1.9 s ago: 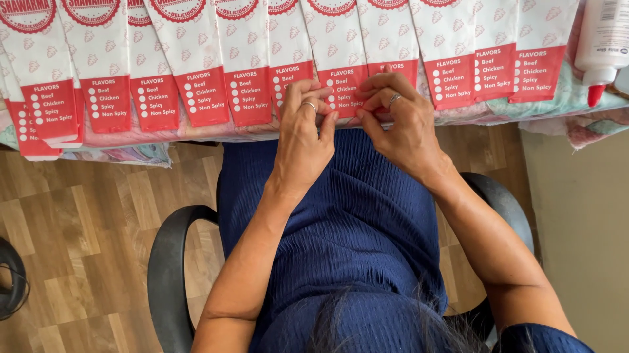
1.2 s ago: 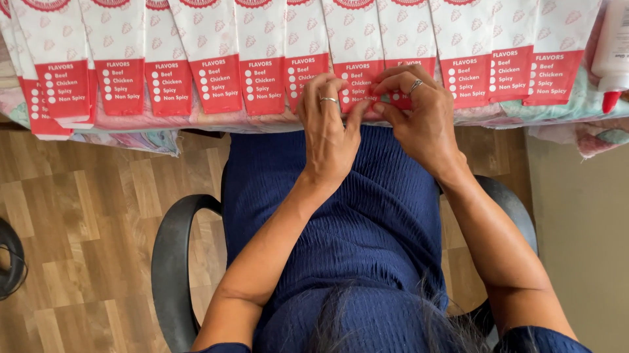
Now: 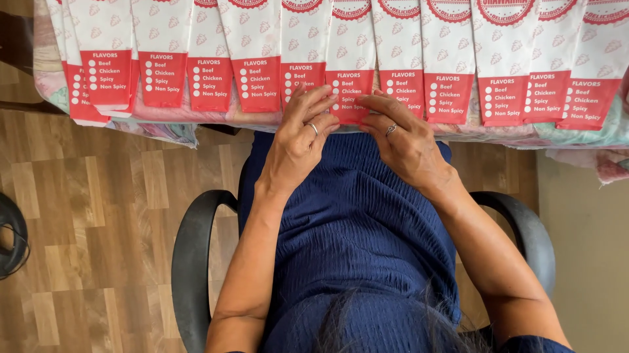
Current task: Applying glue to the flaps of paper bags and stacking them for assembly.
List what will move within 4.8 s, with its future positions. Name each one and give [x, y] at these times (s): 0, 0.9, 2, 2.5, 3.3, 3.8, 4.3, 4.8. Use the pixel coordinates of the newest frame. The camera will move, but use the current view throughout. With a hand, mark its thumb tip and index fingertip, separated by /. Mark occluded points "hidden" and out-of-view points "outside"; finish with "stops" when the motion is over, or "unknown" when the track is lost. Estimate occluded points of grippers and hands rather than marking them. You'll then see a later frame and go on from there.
left hand: [338, 120]/[335, 119] [332, 105]/[327, 98] [274, 117]/[274, 97] [286, 118]/[285, 115] [281, 114]/[271, 113] [271, 109]/[260, 101] [303, 105]/[272, 95] [236, 113]/[220, 100]
right hand: [360, 122]/[361, 119] [360, 115]/[366, 106] [356, 110]/[340, 96] [309, 123]/[306, 114] [311, 113]/[313, 115] [307, 111]/[308, 106] [309, 115]/[309, 103] [338, 109]/[328, 93]

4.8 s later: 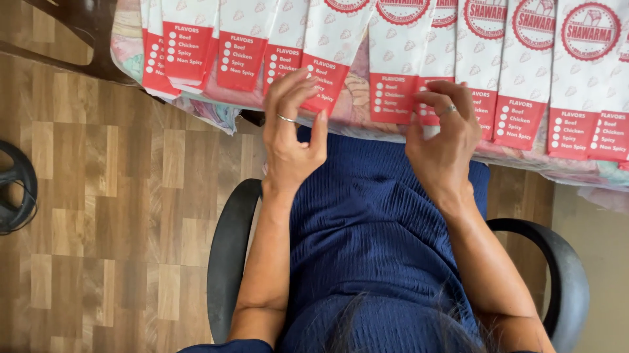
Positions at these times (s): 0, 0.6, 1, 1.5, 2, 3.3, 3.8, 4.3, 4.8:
red and white shawarma paper bag: [335, 39] [354, 41] [352, 44] [352, 50] [352, 51] [368, 21] stops
red and white shawarma paper bag: [289, 33] [289, 33] [289, 33] [289, 33] [289, 33] [289, 33] [292, 17] [300, 25] [302, 29]
left hand: [325, 105]/[316, 90] [324, 114]/[324, 100] [321, 109]/[321, 110] [320, 101]/[318, 106] [318, 98]/[310, 91] unknown
right hand: [419, 116]/[416, 98] [344, 118]/[344, 105] [344, 116]/[346, 115] [350, 106]/[351, 114] [347, 111]/[357, 103] [376, 105]/[364, 84] [290, 106]/[290, 96] [289, 95]/[295, 99] [286, 97]/[288, 80]

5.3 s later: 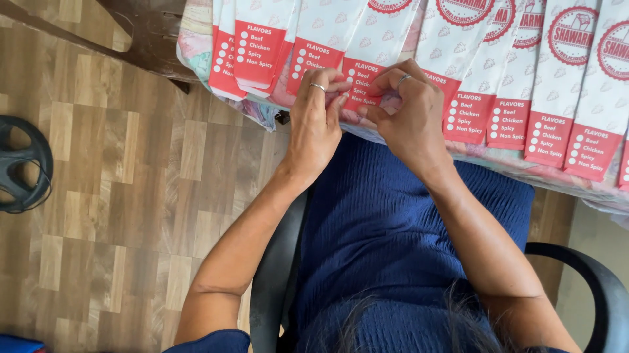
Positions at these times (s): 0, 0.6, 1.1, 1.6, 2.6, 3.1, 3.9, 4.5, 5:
red and white shawarma paper bag: [379, 39] [387, 22] [387, 22] [387, 22] [387, 22] [387, 22] hidden hidden hidden
red and white shawarma paper bag: [326, 31] [328, 16] [321, 24] [321, 30] [322, 25] outside hidden hidden hidden
stack of shawarma paper bags: hidden hidden hidden hidden hidden hidden [573, 57] [586, 71] [572, 58]
left hand: [340, 92]/[343, 77] [291, 100]/[295, 70] [283, 94]/[291, 94] [291, 84]/[283, 87] [283, 79]/[282, 65] [298, 78]/[301, 62] [443, 41]/outside [537, 59]/[523, 1] [560, 48]/outside
right hand: [361, 107]/[374, 91] [314, 105]/[310, 89] [322, 101]/[319, 100] [322, 94]/[325, 98] [325, 99]/[323, 83] [337, 97]/[334, 82] outside outside outside

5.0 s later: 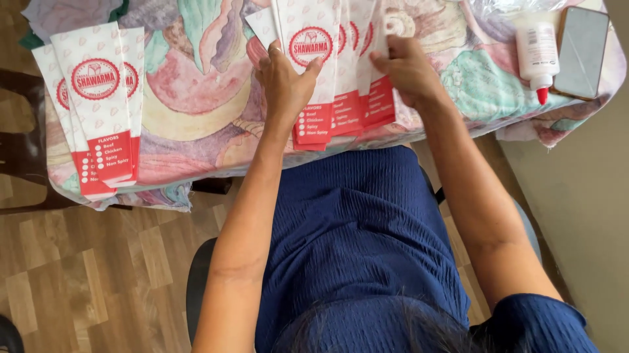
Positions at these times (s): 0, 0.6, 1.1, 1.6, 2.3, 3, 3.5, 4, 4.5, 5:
stack of shawarma paper bags: [329, 61] [302, 69] [292, 70] [275, 51] [271, 78] [295, 80] [304, 76] [302, 82] [294, 82] [297, 81]
left hand: [317, 59]/[274, 42] [291, 61]/[253, 53] [280, 58]/[252, 59] [232, 60]/[242, 56] [249, 87]/[242, 87] [244, 106]/[197, 66] [256, 103]/[217, 78] [256, 104]/[217, 79] [255, 107]/[220, 81] [253, 107]/[221, 82]
right hand: [370, 50]/[368, 55] [331, 55]/[336, 58] [288, 73]/[320, 47] [283, 68]/[287, 23] [340, 100]/[357, 25] [373, 60]/[381, 49] [398, 56]/[394, 27] [409, 68]/[419, 62] [391, 99]/[395, 54] [397, 32]/[398, 35]

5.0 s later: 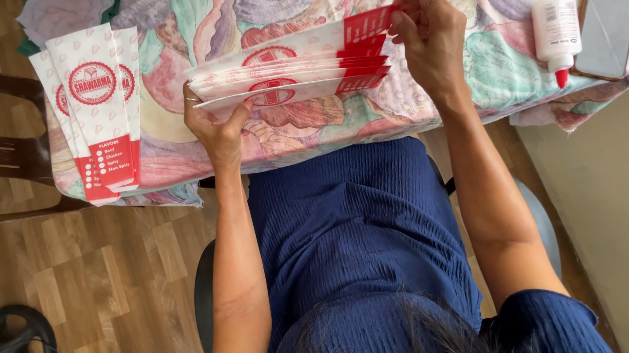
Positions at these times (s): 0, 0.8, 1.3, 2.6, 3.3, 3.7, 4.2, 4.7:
stack of shawarma paper bags: [293, 71] [298, 84] [296, 80] [293, 83] [294, 84] [292, 83] stops
right hand: [399, 11]/[401, 15] [409, 41]/[410, 37] [404, 43]/[408, 42] [388, 63]/[400, 48] [393, 63]/[392, 58] [383, 55]/[388, 52] [401, 77]/[393, 58] [388, 71]/[392, 67]

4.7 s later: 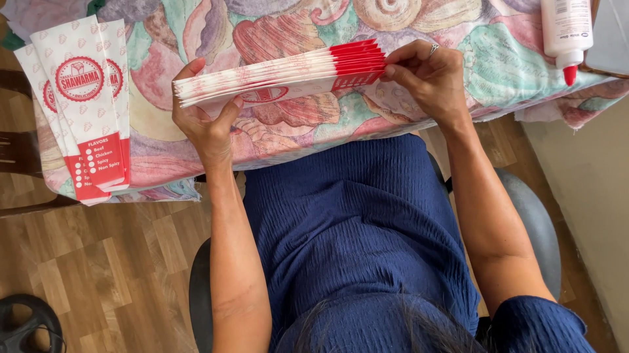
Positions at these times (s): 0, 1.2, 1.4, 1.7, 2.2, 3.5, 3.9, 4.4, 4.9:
right hand: [384, 67]/[389, 62] [381, 69]/[392, 54] [385, 75]/[394, 58] [385, 61]/[391, 53] [382, 62]/[394, 50] [369, 78]/[371, 42] [387, 61]/[379, 44] [379, 53]/[378, 44] [387, 70]/[376, 57]

